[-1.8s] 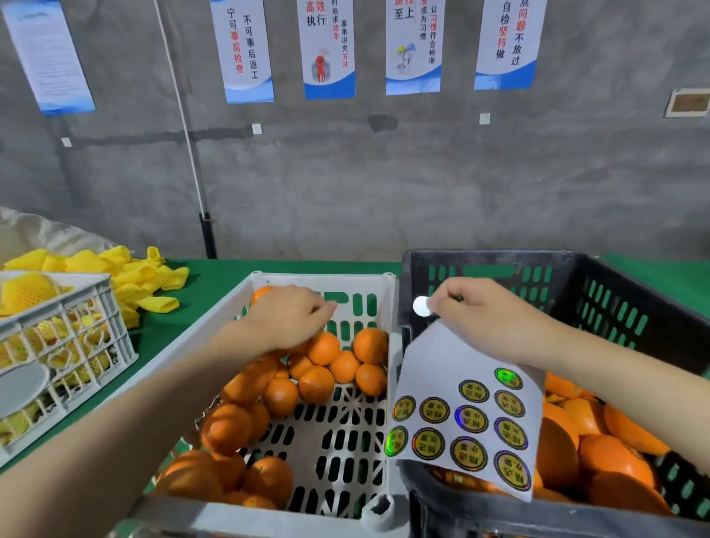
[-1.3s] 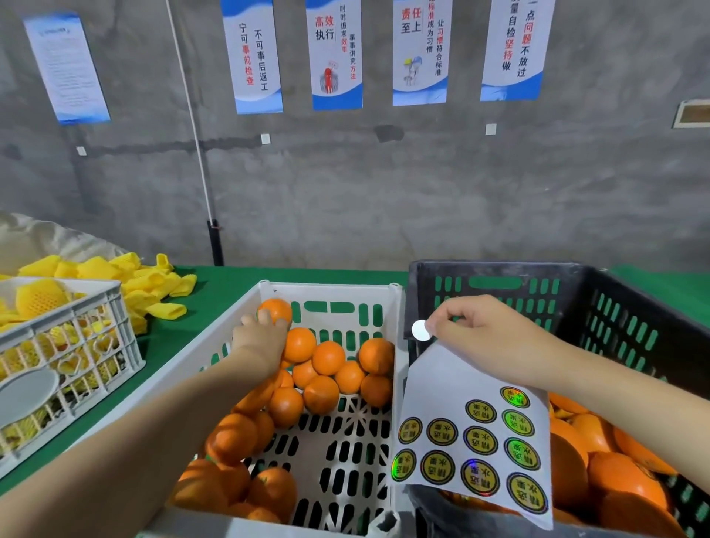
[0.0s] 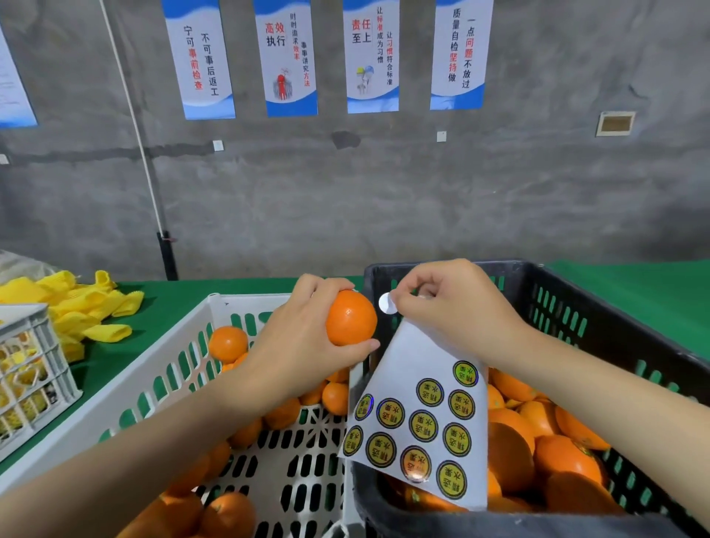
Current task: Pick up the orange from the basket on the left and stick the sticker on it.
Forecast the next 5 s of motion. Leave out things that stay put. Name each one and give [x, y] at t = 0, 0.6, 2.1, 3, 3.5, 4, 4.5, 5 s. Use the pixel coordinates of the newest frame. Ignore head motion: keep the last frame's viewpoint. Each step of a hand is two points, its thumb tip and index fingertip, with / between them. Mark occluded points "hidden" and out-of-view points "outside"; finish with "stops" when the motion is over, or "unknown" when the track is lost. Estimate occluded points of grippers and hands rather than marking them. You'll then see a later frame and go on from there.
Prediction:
white sticker sheet: [419, 416] [404, 424] [402, 361] [418, 313] [393, 325] [422, 364] [413, 370] [437, 395]
orange: [349, 317] [361, 325] hidden [416, 383] stops
round sticker: [388, 303] [374, 304] hidden [423, 381] [423, 381] hidden hidden hidden
round sticker: hidden hidden hidden hidden hidden [372, 299] [388, 276] [405, 252]
left hand: [379, 346]/[353, 281] [388, 353]/[371, 284] [364, 335]/[386, 312] [385, 330]/[401, 304] [368, 309]/[394, 310] [370, 323]/[398, 319] [364, 323]/[395, 319] [380, 332]/[399, 322]
right hand: [396, 290]/[395, 304] [373, 292]/[371, 310] [422, 244]/[418, 246] [485, 235]/[471, 225] [407, 254]/[407, 245] [376, 304]/[371, 304] [387, 299]/[379, 310] [419, 242]/[414, 262]

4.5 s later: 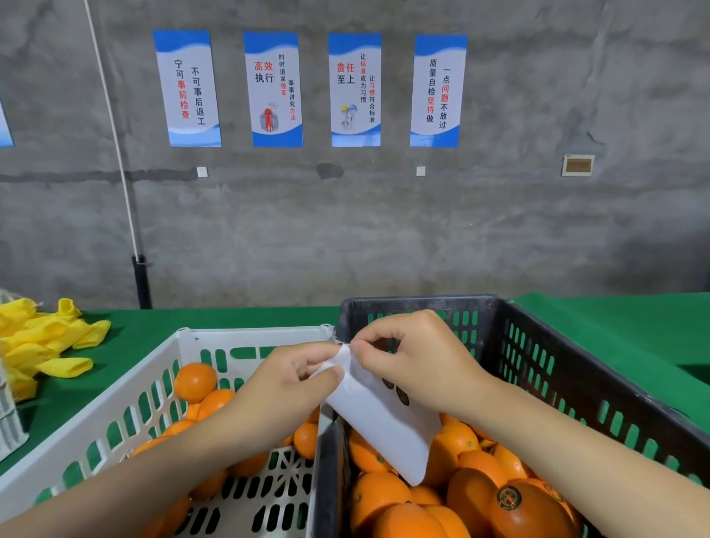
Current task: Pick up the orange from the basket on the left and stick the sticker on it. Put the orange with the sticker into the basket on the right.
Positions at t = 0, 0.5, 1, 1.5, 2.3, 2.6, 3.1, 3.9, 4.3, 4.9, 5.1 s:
white sticker sheet: [383, 416] [406, 443] [421, 476] [424, 485] [421, 467] [413, 457] [412, 468] [416, 472] [387, 442] [375, 434] [372, 445]
orange: hidden hidden hidden hidden [320, 353] [325, 358] [324, 351] [314, 339] [334, 361] [368, 387] [380, 396]
round sticker: [358, 319] [374, 296] [352, 335] [345, 359] [359, 347] [365, 335] [351, 341] hidden hidden hidden hidden
left hand: [334, 366]/[365, 362] [350, 377]/[370, 365] [297, 339]/[297, 368] [196, 464]/[191, 415] [343, 381]/[329, 310] [350, 390]/[332, 313] [353, 378]/[329, 309] [343, 355]/[316, 298] [363, 388]/[357, 330] [319, 307]/[360, 368] [360, 375]/[379, 379]
right hand: [358, 342]/[349, 353] [388, 286]/[383, 305] [363, 321]/[363, 343] [354, 343]/[355, 366] [367, 336]/[367, 352] [371, 323]/[374, 340] [352, 334]/[348, 345] [349, 343]/[328, 312] [372, 311]/[346, 307] [366, 307]/[357, 297] [350, 324]/[345, 312]

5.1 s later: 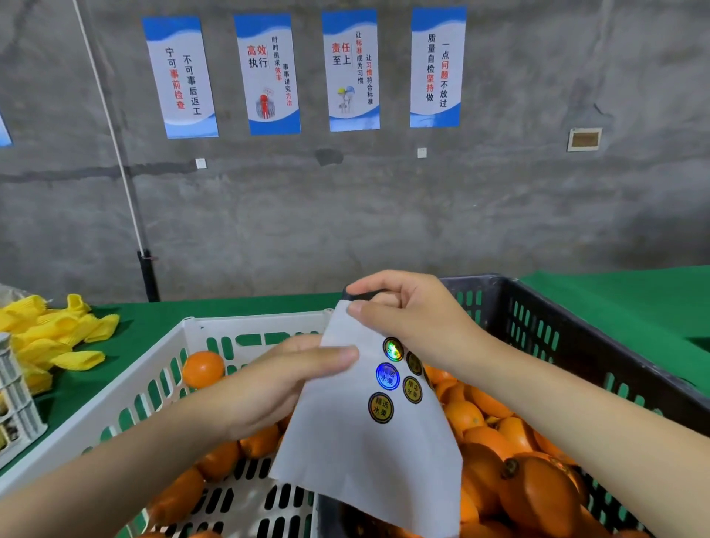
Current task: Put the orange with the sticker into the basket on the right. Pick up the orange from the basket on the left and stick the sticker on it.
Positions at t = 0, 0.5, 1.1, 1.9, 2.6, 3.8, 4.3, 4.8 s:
white sticker sheet: [375, 422] [328, 325] [330, 346] [346, 358] [388, 409] [424, 444] [410, 434] [405, 452]
orange: [381, 373] [413, 394] stops
orange: [292, 450] [292, 450] [292, 450] [292, 450] [292, 450] [298, 406] [309, 335] [316, 340]
round sticker: hidden hidden [351, 341] [364, 293] [377, 264] [344, 327] [358, 322] [339, 330]
left hand: [360, 354]/[381, 358] [323, 309]/[338, 303] [338, 323]/[355, 324] [319, 327]/[344, 328] [306, 305]/[350, 348] [310, 423]/[304, 386] [336, 355]/[314, 306] [346, 362]/[321, 311]
right hand: [350, 305]/[345, 293] [343, 321]/[343, 306] [346, 324]/[343, 328] [372, 287]/[385, 314] [389, 258]/[370, 292] [348, 315]/[355, 335] [366, 313]/[369, 317] [338, 324]/[348, 338]

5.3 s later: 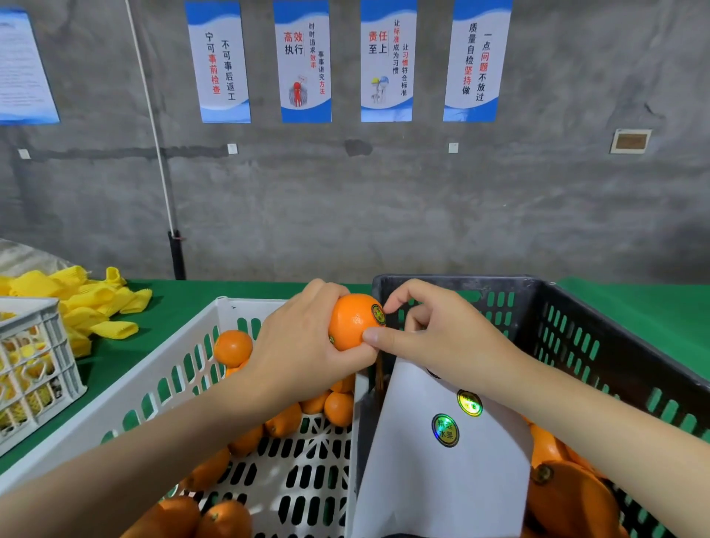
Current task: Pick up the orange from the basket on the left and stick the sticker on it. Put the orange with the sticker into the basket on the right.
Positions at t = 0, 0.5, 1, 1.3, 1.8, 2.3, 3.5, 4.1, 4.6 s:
white sticker sheet: [444, 455] [444, 434] [441, 430] [433, 426] [397, 374] [374, 346] [378, 353] [417, 412] [442, 456]
orange: [356, 322] [362, 316] [392, 368] [431, 397] [532, 472] stops
round sticker: [378, 314] [371, 303] [424, 365] [462, 410] [538, 501] stops
round sticker: hidden hidden hidden hidden hidden hidden [394, 296] [402, 284] [376, 341]
round sticker: hidden hidden hidden hidden [388, 363] [388, 337] [389, 349] [416, 398] [433, 439]
left hand: [378, 344]/[354, 299] [382, 322]/[366, 310] [411, 398]/[415, 382] [387, 312]/[409, 358] [373, 330]/[394, 307] [369, 293]/[387, 297] [368, 308]/[386, 307] [395, 310]/[415, 323] [272, 400]/[271, 372]
right hand: [367, 332]/[383, 312] [382, 308]/[371, 318] [390, 293]/[383, 304] [397, 287]/[390, 294] [438, 249]/[421, 257] [386, 309]/[390, 297] [406, 291]/[396, 303] [416, 282]/[413, 298] [383, 332]/[392, 350]

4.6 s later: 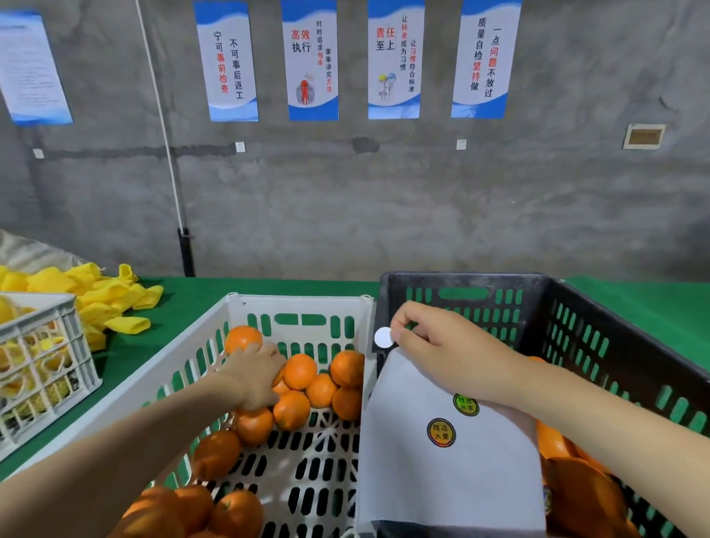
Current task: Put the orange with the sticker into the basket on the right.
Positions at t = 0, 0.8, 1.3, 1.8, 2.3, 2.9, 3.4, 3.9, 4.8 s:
white sticker sheet: [449, 449] [453, 437] [445, 413] [443, 414] [455, 430] [441, 402] [446, 403] [453, 409] [446, 415]
orange: [266, 371] [288, 341] [364, 305] [378, 316] [378, 317] [379, 309] hidden hidden hidden
orange: [243, 341] [243, 341] [243, 341] [243, 341] [243, 341] [243, 341] [243, 341] [249, 366] [317, 290]
round sticker: [384, 337] [391, 329] [413, 290] [403, 286] [390, 302] hidden hidden hidden hidden
round sticker: [440, 433] [445, 419] [445, 395] [444, 398] [457, 413] [461, 391] [469, 394] [470, 399] [444, 403]
left hand: [281, 394]/[280, 367] [303, 342]/[285, 321] [381, 327]/[368, 272] [391, 355]/[376, 274] [396, 346]/[385, 283] [391, 325]/[399, 286] [402, 352]/[404, 353] [245, 371]/[257, 335] [326, 271]/[317, 287]
right hand: [391, 327]/[400, 346] [401, 320]/[405, 338] [426, 285]/[423, 296] [415, 285]/[415, 292] [395, 313]/[385, 309] [431, 247]/[435, 293] [433, 242]/[466, 303] [427, 249]/[454, 311] [410, 282]/[460, 320]

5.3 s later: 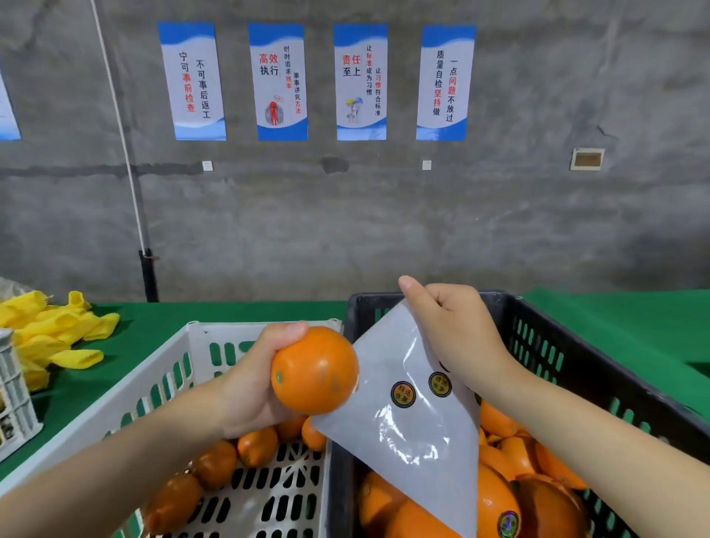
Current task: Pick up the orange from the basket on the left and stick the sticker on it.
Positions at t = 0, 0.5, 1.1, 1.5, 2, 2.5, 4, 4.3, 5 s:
white sticker sheet: [408, 410] [365, 352] [353, 340] [351, 323] [355, 339] [369, 349] [364, 335] [362, 328] [391, 299]
orange: [292, 328] [313, 338] [307, 327] [322, 344] [320, 345] [330, 350] [322, 331] [315, 328] [393, 386]
round sticker: [403, 394] [369, 339] [364, 332] [369, 321] [375, 307] [381, 293] [331, 303] [321, 298] hidden
right hand: [403, 276]/[441, 323] [378, 316]/[373, 320] [356, 344]/[355, 321] [366, 328]/[355, 327] [369, 329]/[355, 332] [397, 286]/[389, 299] [374, 312]/[357, 291] [379, 326]/[353, 298] [427, 295]/[414, 301]

